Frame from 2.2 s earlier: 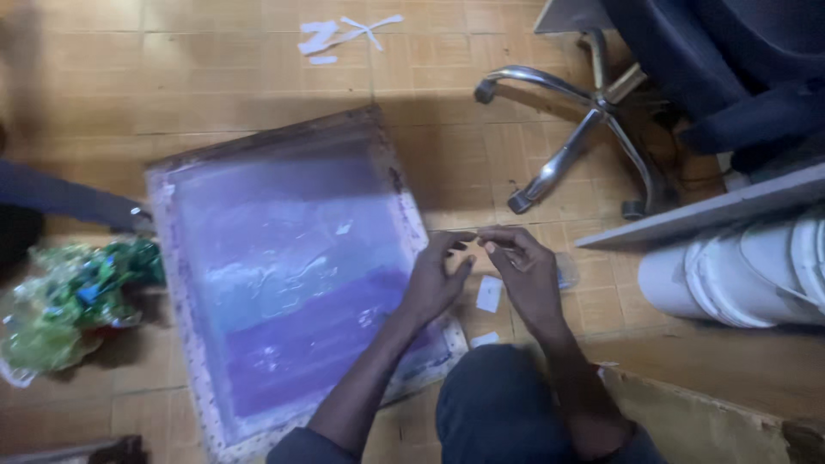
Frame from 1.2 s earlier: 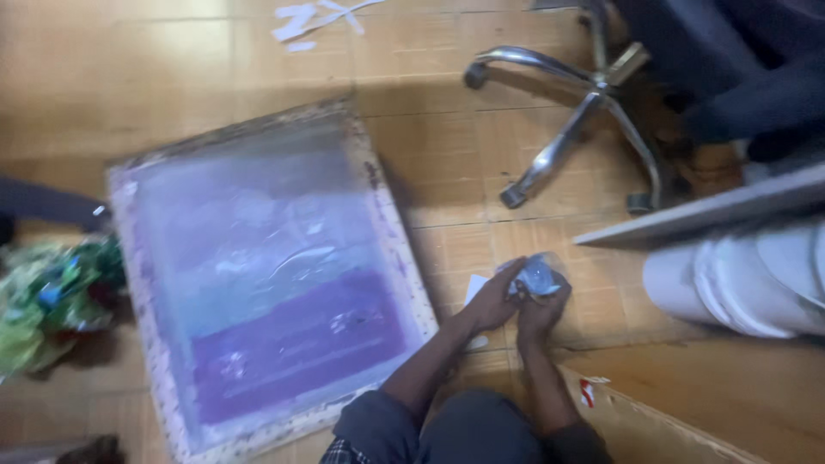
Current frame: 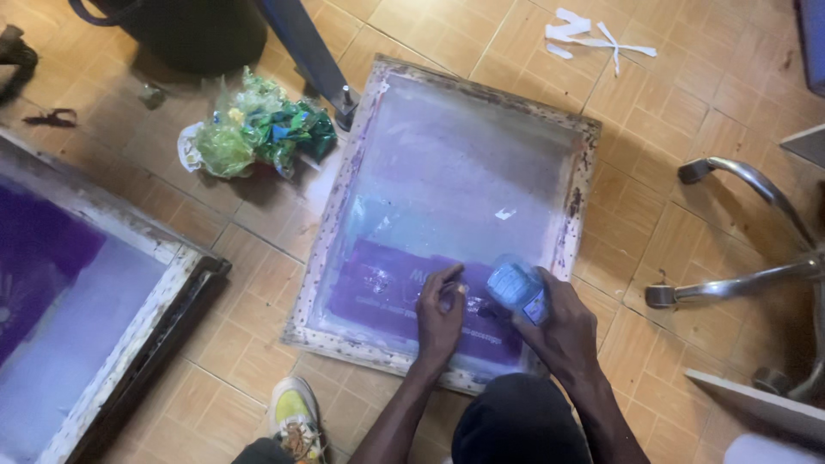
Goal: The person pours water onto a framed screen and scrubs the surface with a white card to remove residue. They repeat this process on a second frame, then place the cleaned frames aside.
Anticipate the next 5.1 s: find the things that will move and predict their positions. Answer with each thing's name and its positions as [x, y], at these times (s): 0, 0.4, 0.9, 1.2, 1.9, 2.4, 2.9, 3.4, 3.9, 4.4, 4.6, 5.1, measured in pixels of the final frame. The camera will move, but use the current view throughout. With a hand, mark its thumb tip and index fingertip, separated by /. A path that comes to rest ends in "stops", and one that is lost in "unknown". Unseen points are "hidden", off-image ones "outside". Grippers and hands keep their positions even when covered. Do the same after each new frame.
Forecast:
clear cut plastic bottle with blue label: [518, 289] [493, 288] [490, 290] [494, 295] [554, 307] [661, 321] [660, 337] [651, 338] stops
white card: [598, 353] [598, 353] [598, 353] [598, 353] [598, 353] [598, 353] [598, 353] [598, 353] [593, 351] [591, 360] [573, 363] [523, 308]
left hand: [462, 292]/[462, 266] [438, 296]/[433, 268] [435, 297]/[430, 267] [443, 298]/[439, 269] [520, 303]/[525, 286] [640, 330]/[639, 300] [640, 349]/[649, 315] [581, 355]/[578, 322] [599, 376]/[589, 350] [595, 358]/[597, 335] [578, 337]/[585, 314] [475, 286]/[484, 267]
right hand: [511, 315]/[538, 271] [495, 318]/[509, 265] [495, 323]/[505, 266] [499, 329]/[511, 272] [530, 315]/[579, 288] [628, 322]/[686, 322] [634, 331]/[679, 343] [604, 359]/[600, 367] [592, 331]/[595, 348] [569, 361]/[595, 353] [558, 355]/[580, 372] [516, 310]/[520, 309]

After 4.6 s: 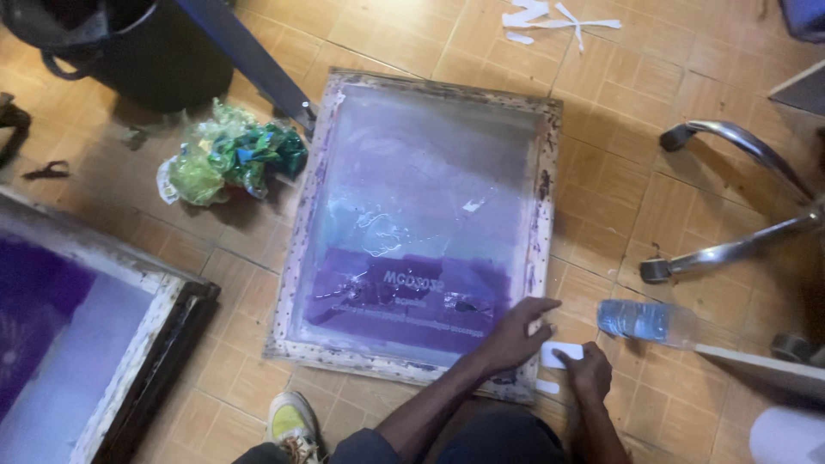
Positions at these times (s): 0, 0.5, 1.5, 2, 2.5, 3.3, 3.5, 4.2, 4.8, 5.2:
white card: [562, 354] [485, 302] [510, 291] [460, 197] [402, 271] [357, 289] [362, 310] [434, 291] [373, 233] [337, 291]
left hand: [553, 326]/[560, 302] [443, 285]/[451, 266] [320, 246]/[320, 230] [319, 252]/[323, 238] [318, 248]/[322, 237] [317, 247]/[322, 237] [317, 247]/[322, 237] [316, 250]/[319, 237] stops
right hand: [553, 348]/[578, 363] [492, 306]/[494, 304] [538, 294]/[533, 287] [478, 209]/[476, 202] [438, 290]/[422, 274] [397, 309]/[380, 288] [408, 323]/[391, 308] [448, 304]/[461, 300] [404, 250]/[397, 237] [373, 308]/[353, 292]

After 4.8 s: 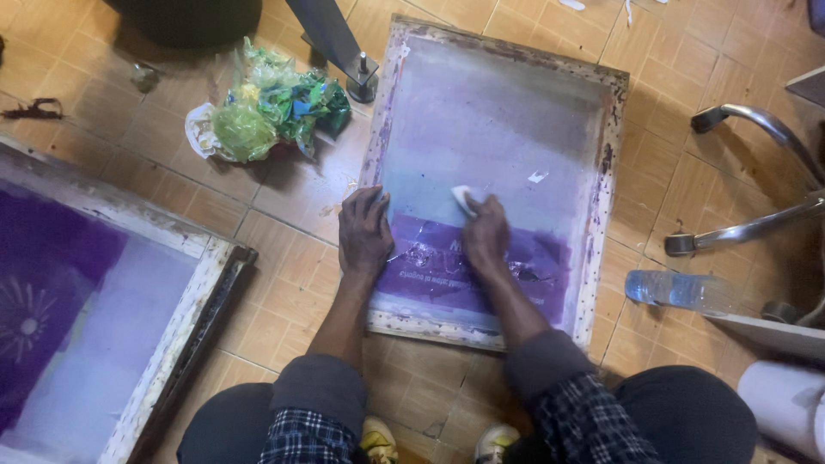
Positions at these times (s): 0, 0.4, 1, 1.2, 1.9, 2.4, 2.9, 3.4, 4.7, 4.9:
white card: [465, 200] [425, 257] [436, 278] [503, 285] [451, 262] [406, 227] [407, 293] [512, 287] [408, 290] [392, 292]
right hand: [472, 217]/[463, 204] [440, 275]/[420, 259] [431, 292]/[445, 289] [496, 300]/[510, 297] [468, 294]/[451, 263] [412, 225]/[410, 231] [400, 308]/[410, 298] [502, 298]/[512, 297] [420, 299]/[414, 296] [391, 305]/[399, 312]

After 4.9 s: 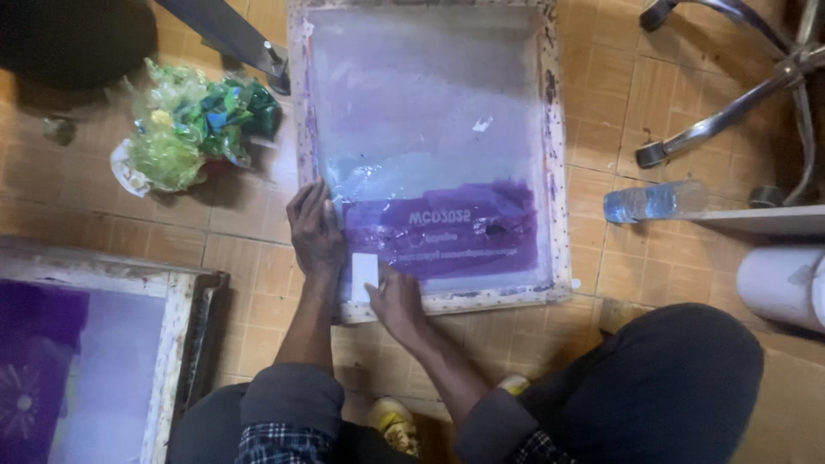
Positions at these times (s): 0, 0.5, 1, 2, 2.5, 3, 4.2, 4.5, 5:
white card: [365, 277] [499, 244] [352, 255] [419, 202] [468, 240] [478, 249] [414, 276] [422, 278] [466, 245]
right hand: [366, 290]/[377, 295] [493, 256]/[502, 253] [348, 269]/[361, 266] [418, 214]/[426, 210] [490, 270]/[491, 274] [475, 257]/[483, 250] [419, 288]/[414, 279] [418, 286]/[433, 292] [521, 243]/[519, 254]

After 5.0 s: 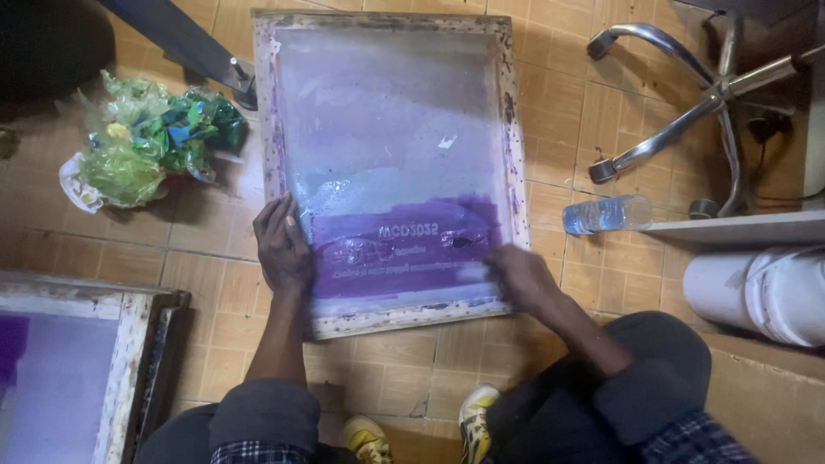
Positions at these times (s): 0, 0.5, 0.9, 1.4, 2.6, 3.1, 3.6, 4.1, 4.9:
white card: [435, 258] [476, 225] [496, 192] [383, 206] [333, 302] [473, 232] [380, 214] [313, 270] [484, 260]
left hand: [289, 217]/[298, 200] [288, 220]/[297, 203] [287, 219]/[296, 203] [284, 220]/[294, 203] [290, 219]/[295, 201] [292, 225]/[297, 207] [269, 219]/[287, 205] [280, 229]/[291, 206] [279, 225]/[285, 204]
right hand: [488, 255]/[486, 266] [485, 222]/[489, 224] [504, 210]/[505, 208] [385, 214]/[396, 208] [350, 313]/[351, 307] [466, 244]/[471, 231] [380, 223]/[389, 225] [316, 277]/[329, 272] [478, 264]/[478, 278]

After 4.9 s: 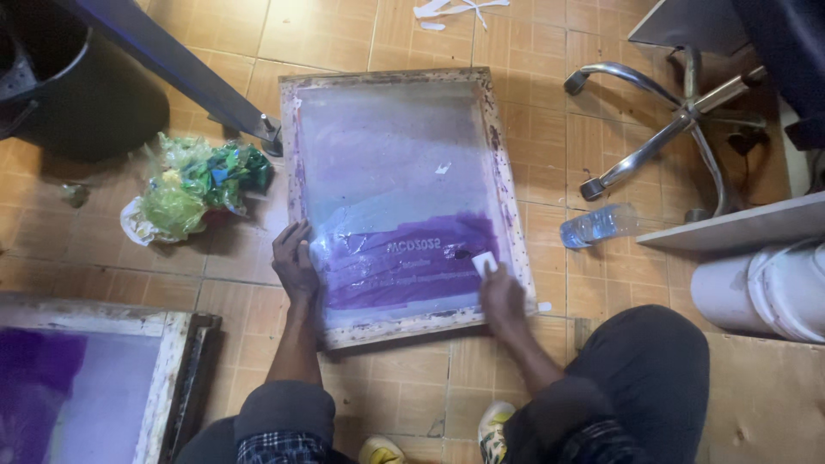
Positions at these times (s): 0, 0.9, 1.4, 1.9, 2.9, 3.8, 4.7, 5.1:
white card: [486, 266] [406, 256] [378, 237] [350, 218] [352, 197] [483, 220] [547, 194] [582, 240]
left hand: [304, 244]/[309, 226] [329, 267]/[318, 263] [327, 261]/[319, 229] [318, 266]/[308, 228] [322, 272]/[308, 229] [333, 259]/[318, 227] [537, 237]/[542, 203] [577, 268]/[567, 243]
right hand: [481, 268]/[482, 284] [403, 266]/[412, 260] [492, 231]/[494, 227] [352, 232]/[354, 234] [362, 207]/[366, 205] [492, 234]/[495, 226] [563, 212]/[557, 200] [596, 251]/[593, 246]

